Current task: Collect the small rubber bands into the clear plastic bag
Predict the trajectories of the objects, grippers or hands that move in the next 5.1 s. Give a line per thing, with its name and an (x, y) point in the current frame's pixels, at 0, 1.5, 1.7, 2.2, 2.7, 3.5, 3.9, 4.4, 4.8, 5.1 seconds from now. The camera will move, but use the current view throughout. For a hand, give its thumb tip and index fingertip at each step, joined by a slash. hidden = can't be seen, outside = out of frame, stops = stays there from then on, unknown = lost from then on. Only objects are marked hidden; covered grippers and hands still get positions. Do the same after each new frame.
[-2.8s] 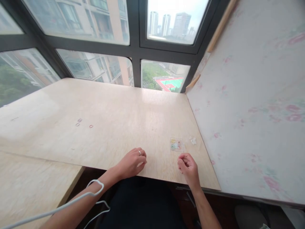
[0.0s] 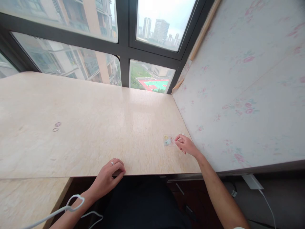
small dark rubber band: (56, 130) (56, 130) (56, 130) (56, 130) (82, 134) (125, 121) (166, 126) hidden hidden hidden
small dark rubber band: (58, 125) (58, 125) (56, 126) (89, 129) stops
small dark rubber band: (59, 123) (59, 123) (56, 125) (92, 127) stops
left hand: (124, 170)/(123, 174) (55, 129)/(53, 126) (55, 127)/(56, 125) (82, 126)/(84, 124) (81, 134)/(80, 134) (126, 118)/(123, 118) (168, 125)/(166, 126) (174, 139)/(175, 141) (159, 141)/(160, 144) (141, 157)/(141, 159)
right hand: (176, 142)/(177, 141) (156, 154)/(158, 156) (156, 154)/(157, 156) (156, 154)/(157, 156) (156, 154)/(157, 156) (157, 153)/(157, 155) (158, 153)/(157, 154) stops

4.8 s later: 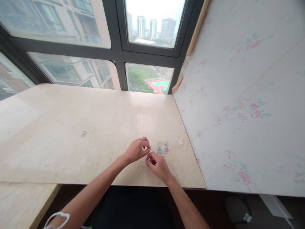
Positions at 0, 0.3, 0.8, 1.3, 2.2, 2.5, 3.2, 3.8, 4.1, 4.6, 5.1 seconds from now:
small dark rubber band: (83, 135) (83, 135) (83, 135) (84, 137) (95, 138) (98, 144) (103, 152) (155, 153) hidden hidden hidden
left hand: (149, 149)/(149, 152) (127, 167)/(127, 169) (111, 180)/(109, 182) (112, 181)/(111, 183) (113, 178)/(113, 182) (112, 179)/(112, 182) (112, 179)/(112, 182) (112, 178)/(112, 182) (114, 177)/(112, 181) (115, 175)/(113, 179) (108, 157)/(109, 155)
right hand: (148, 161)/(147, 161) (147, 161)/(148, 162) (103, 150)/(103, 148) (82, 137)/(85, 137) (94, 140)/(94, 138) (103, 146)/(102, 148) (106, 155)/(104, 155) (153, 153)/(156, 154) (170, 149)/(173, 150) (170, 152)/(172, 154) (158, 162)/(159, 163)

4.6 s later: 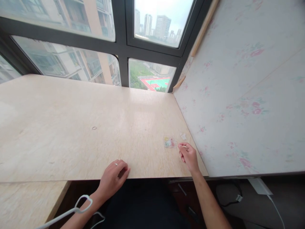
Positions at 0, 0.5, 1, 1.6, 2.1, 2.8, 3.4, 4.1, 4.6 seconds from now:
small dark rubber band: (94, 128) (94, 128) (94, 130) (98, 128) (167, 136) hidden hidden hidden hidden
left hand: (128, 169)/(126, 172) (120, 151)/(120, 150) (94, 131)/(96, 130) (97, 127)/(98, 130) (161, 135)/(165, 137) (167, 137)/(168, 138) (136, 147)/(137, 148) stops
right hand: (178, 145)/(179, 147) (167, 155)/(167, 157) (167, 156)/(168, 157) (168, 155)/(168, 156) (169, 154)/(167, 155) (170, 153)/(168, 155) (169, 154)/(167, 156) (165, 159)/(163, 161) (171, 155)/(170, 153)

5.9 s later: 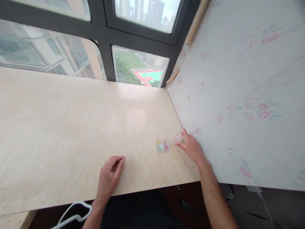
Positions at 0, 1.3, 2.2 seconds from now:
clear plastic lid with white sticker: (180, 138) (163, 144) (161, 147)
right hand: (176, 142)/(182, 127) (163, 151)/(158, 139) (164, 149)/(157, 143)

